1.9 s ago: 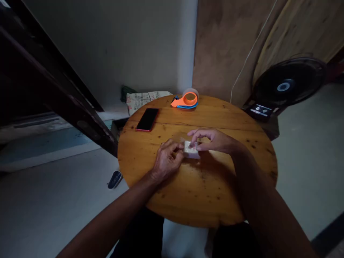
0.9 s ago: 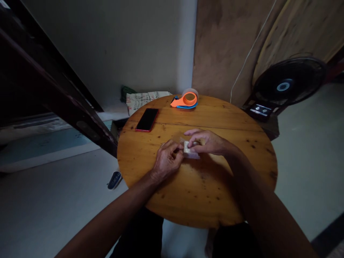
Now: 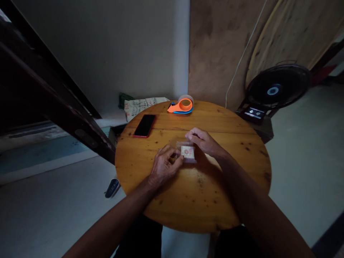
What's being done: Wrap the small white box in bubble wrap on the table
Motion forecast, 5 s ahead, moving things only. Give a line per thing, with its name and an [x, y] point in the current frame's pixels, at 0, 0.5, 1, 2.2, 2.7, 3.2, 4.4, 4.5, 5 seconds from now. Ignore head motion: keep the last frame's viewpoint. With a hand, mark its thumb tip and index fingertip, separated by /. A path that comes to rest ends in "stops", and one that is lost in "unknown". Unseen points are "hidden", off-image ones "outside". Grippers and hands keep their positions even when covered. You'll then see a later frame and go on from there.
sheet of bubble wrap: [188, 152] [191, 149] [190, 148] [192, 148] [193, 149] [191, 150] [193, 142] stops
left hand: [181, 156]/[180, 157] [184, 160]/[178, 163] [188, 164]/[183, 145] [187, 165]/[185, 144] [189, 165]/[187, 147] [177, 139]/[176, 133] [193, 138]/[182, 136] [188, 139]/[182, 138] [185, 140]/[181, 139]
right hand: [189, 137]/[189, 139] [200, 126]/[199, 130] [196, 137]/[195, 131] [194, 133]/[195, 133] [204, 137]/[201, 139] [198, 141]/[197, 135] [201, 128]/[202, 134] stops

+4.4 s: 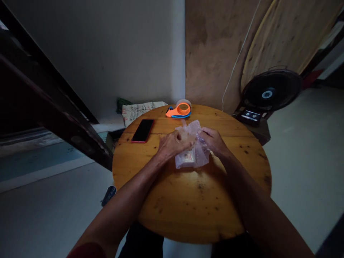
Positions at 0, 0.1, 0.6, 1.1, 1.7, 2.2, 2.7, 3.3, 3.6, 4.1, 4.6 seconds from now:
sheet of bubble wrap: [192, 146] [192, 146] [191, 145] [187, 144] [187, 146] [188, 146] [185, 153] [187, 159] stops
left hand: [192, 142]/[181, 141] [187, 144]/[181, 143] [184, 145]/[180, 144] [167, 137]/[169, 136] [175, 136]/[176, 131] [171, 152]/[176, 152] unknown
right hand: [199, 132]/[200, 138] [199, 132]/[199, 137] [200, 130]/[201, 137] [207, 134]/[205, 139] [208, 138]/[206, 139] [207, 138]/[205, 139] [207, 138]/[205, 138] [207, 138]/[206, 138] [208, 138]/[209, 135] [208, 138]/[206, 137] [209, 138]/[206, 137]

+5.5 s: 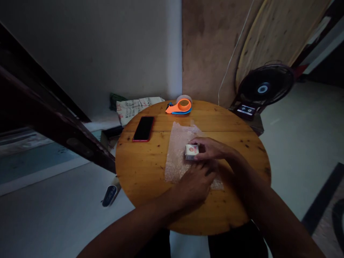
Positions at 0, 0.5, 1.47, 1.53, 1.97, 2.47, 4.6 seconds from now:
small white box with red logo: [192, 152] [194, 149] [194, 149] [194, 149] [195, 146] [200, 145] hidden
left hand: [213, 183]/[222, 171] [211, 184]/[221, 170] [184, 152]/[179, 132] [184, 152]/[179, 132] [190, 151]/[183, 133] [187, 155]/[181, 133] [205, 174]/[196, 146]
right hand: [195, 158]/[189, 148] [199, 155]/[191, 145] [200, 156]/[193, 147] [200, 156]/[193, 147] [199, 152]/[193, 143] [205, 149]/[199, 141] unknown

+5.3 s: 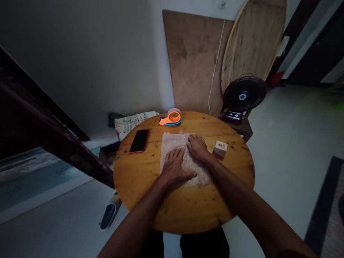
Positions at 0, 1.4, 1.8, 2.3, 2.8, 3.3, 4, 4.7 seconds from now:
left hand: [196, 174]/[184, 149] [178, 150]/[170, 140] [179, 150]/[169, 140] [172, 147]/[168, 140] [174, 148]/[171, 138] [189, 163]/[183, 145] [187, 163]/[182, 144] [176, 160]/[183, 146]
right hand: [188, 141]/[188, 138] [187, 142]/[189, 136] [187, 142]/[189, 135] [188, 142]/[190, 135] [189, 142]/[190, 136] [188, 146]/[187, 142] [191, 154]/[192, 152] [190, 153]/[189, 153]

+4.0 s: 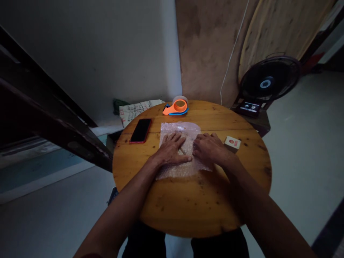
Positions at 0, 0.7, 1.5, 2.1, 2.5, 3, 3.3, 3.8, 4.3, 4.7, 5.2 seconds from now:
small white box with red logo: [232, 145] [232, 145] [232, 145] [232, 145] [229, 145] [157, 171] [160, 155] [186, 149] [184, 152] stops
sheet of bubble wrap: [183, 150] [186, 154] [185, 154] [188, 157] [172, 158] [168, 160] [168, 160] [178, 156] [182, 155] stops
left hand: [190, 159]/[186, 138] [178, 155]/[188, 140] [185, 154]/[189, 144] [193, 172]/[191, 151] [191, 172]/[192, 152] unknown
right hand: [196, 149]/[197, 147] [194, 149]/[194, 148] [196, 149]/[195, 145] [200, 146]/[197, 145] [231, 151]/[233, 140] [164, 176]/[159, 155] [161, 156]/[160, 151] [190, 152]/[185, 142] [188, 160]/[182, 143] [189, 157]/[184, 144] [195, 149]/[195, 131]

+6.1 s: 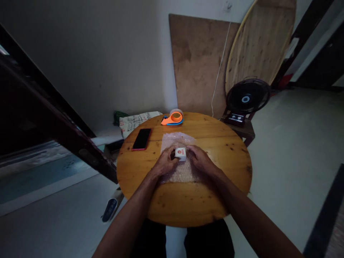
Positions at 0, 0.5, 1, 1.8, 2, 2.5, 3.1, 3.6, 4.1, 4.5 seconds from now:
sheet of bubble wrap: [182, 158] [182, 158] [182, 158] [182, 158] [182, 158] [181, 158] [180, 149] [179, 147] [183, 155] [183, 155]
left hand: [178, 160]/[182, 149] [179, 160]/[183, 150] [178, 160]/[181, 148] [176, 171]/[180, 165] [179, 184]/[179, 184] [177, 179]/[178, 180] [178, 161]/[181, 155] [184, 154]/[180, 154] [185, 160]/[179, 159] [183, 159]/[179, 159]
right hand: [191, 155]/[184, 147] [191, 154]/[185, 147] [191, 158]/[184, 148] [187, 159]/[181, 148] [187, 159]/[181, 148] [188, 159]/[182, 148] [191, 146]/[184, 148] [188, 159]/[184, 148] [189, 157]/[190, 159] [187, 157]/[190, 159]

